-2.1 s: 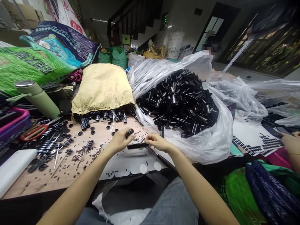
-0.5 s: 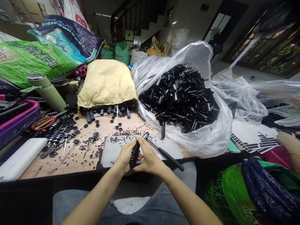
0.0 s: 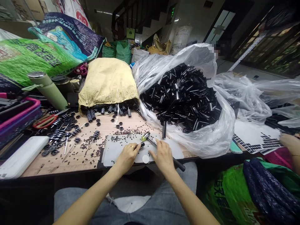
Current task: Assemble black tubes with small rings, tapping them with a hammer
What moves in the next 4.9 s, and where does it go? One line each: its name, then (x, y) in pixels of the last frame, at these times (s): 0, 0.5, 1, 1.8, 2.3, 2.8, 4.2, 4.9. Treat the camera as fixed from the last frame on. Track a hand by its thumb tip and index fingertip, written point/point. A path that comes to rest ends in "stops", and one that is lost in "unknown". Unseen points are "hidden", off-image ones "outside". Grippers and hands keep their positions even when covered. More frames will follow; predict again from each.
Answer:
small hammer with yellow tip and black handle: (162, 151) (156, 150) (147, 144) (157, 138) stops
black tube: (164, 130) (164, 130) (164, 130) (164, 130) (166, 127) (135, 155) (134, 153) (136, 146)
stack of small black rings: hidden hidden hidden (113, 116) (121, 141) (120, 139) (131, 158) hidden
left hand: (136, 151)/(143, 145) (139, 152)/(142, 143) (141, 152)/(144, 146) (115, 120)/(115, 120) (117, 145)/(116, 140) (137, 155)/(138, 164) (136, 139)/(139, 144) (129, 150)/(136, 144)
right hand: (151, 150)/(153, 142) (157, 153)/(157, 160) (148, 147)/(149, 154) (151, 136)/(151, 136) (167, 131)/(167, 129) (139, 170)/(136, 146) (133, 167)/(136, 138) (158, 140)/(160, 141)

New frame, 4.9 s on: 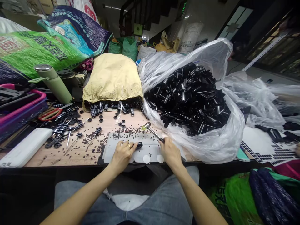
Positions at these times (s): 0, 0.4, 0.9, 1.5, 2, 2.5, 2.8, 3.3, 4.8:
small hammer with yellow tip and black handle: (161, 139) (156, 152) (151, 141) (159, 140) stops
black tube: (138, 146) (133, 146) (143, 152) hidden hidden hidden hidden hidden hidden
black tube: hidden hidden hidden hidden hidden (136, 153) (141, 159) (147, 153) (136, 151)
stack of small black rings: hidden hidden hidden hidden (128, 137) (127, 144) (126, 150) (130, 144) (134, 155)
left hand: (130, 149)/(138, 144) (141, 156)/(141, 143) (142, 152)/(146, 146) (109, 106)/(108, 107) (123, 142)/(124, 140) (138, 154)/(134, 156) (144, 157)/(138, 160) (129, 145)/(129, 136) (141, 142)/(141, 139)
right hand: (161, 141)/(162, 142) (159, 158)/(157, 164) (153, 144)/(155, 149) (157, 139)/(159, 140) (166, 128)/(164, 127) (133, 179)/(140, 150) (140, 182)/(137, 147) (142, 164)/(148, 141) (132, 164)/(140, 137)

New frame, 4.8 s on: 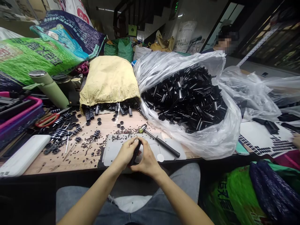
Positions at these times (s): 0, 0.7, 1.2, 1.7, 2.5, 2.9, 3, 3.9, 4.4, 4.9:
small hammer with yellow tip and black handle: (158, 141) (157, 143) (147, 153) (152, 142) (161, 142) stops
black tube: (136, 152) (134, 146) (123, 148) (140, 149) hidden hidden hidden hidden hidden hidden
black tube: hidden hidden hidden hidden hidden (153, 129) (144, 144) (151, 136) (141, 150) (141, 151)
stack of small black rings: hidden hidden hidden hidden (91, 110) (125, 134) (133, 138) (136, 144) (131, 144) (122, 144)
black tube: hidden hidden hidden hidden hidden (157, 120) (158, 129) stops
left hand: (140, 142)/(140, 140) (130, 149)/(135, 144) (142, 161)/(138, 143) (138, 154)/(143, 147) (94, 113)/(90, 108) (133, 135)/(132, 127) (141, 141)/(140, 139) (136, 147)/(135, 148) (131, 149)/(130, 143) (122, 134)/(124, 132)
right hand: (132, 166)/(138, 138) (156, 144)/(158, 147) (149, 158)/(147, 162) (155, 145)/(157, 150) (162, 130)/(164, 126) (154, 128)/(153, 128) (149, 134)/(149, 133) (153, 133)/(152, 135) (136, 158)/(144, 136) (135, 163)/(145, 138)

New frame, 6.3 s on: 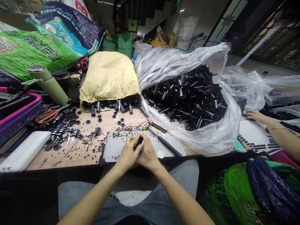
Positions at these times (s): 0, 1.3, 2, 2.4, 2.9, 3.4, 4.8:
small hammer with yellow tip and black handle: (161, 139) (137, 160) (161, 143) (161, 143) (161, 143) (161, 143) (158, 147)
black tube: (159, 128) (159, 128) (159, 127) (145, 130) (137, 146) (136, 152) hidden
stack of small black rings: hidden hidden hidden (119, 127) (132, 141) hidden hidden
left hand: (141, 144)/(141, 135) (142, 152)/(143, 138) unknown
right hand: (134, 157)/(139, 135) (141, 162)/(142, 167) (165, 135)/(163, 133) (152, 131)/(150, 136) (135, 157)/(139, 131) (133, 172)/(140, 134) (160, 154)/(156, 157)

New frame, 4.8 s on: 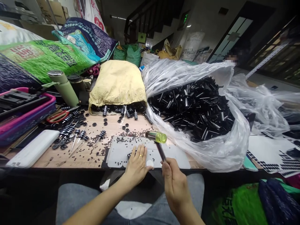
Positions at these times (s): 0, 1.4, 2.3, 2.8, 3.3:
small hammer with yellow tip and black handle: (163, 156) (150, 168) (162, 145) (161, 143) (160, 141)
left hand: (150, 164)/(148, 148) (150, 155)/(152, 152) (107, 110)/(107, 107) unknown
right hand: (164, 164)/(160, 167) (152, 175)/(152, 181) (154, 148)/(157, 142) unknown

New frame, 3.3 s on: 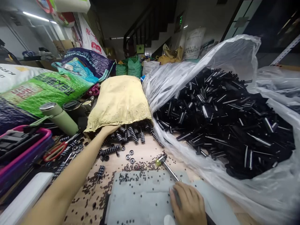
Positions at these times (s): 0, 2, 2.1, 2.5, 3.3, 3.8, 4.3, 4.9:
small hammer with yellow tip and black handle: (178, 182) (182, 201) stops
stack of small black rings: hidden hidden hidden hidden (101, 183) (105, 180) (120, 181) (133, 191)
left hand: (122, 126)/(118, 124) (100, 182)/(97, 170) (99, 182)/(97, 170) (98, 183)/(96, 171) (88, 192)/(91, 190) (94, 173)/(100, 162) (130, 185)/(135, 173) (141, 174)/(142, 174)

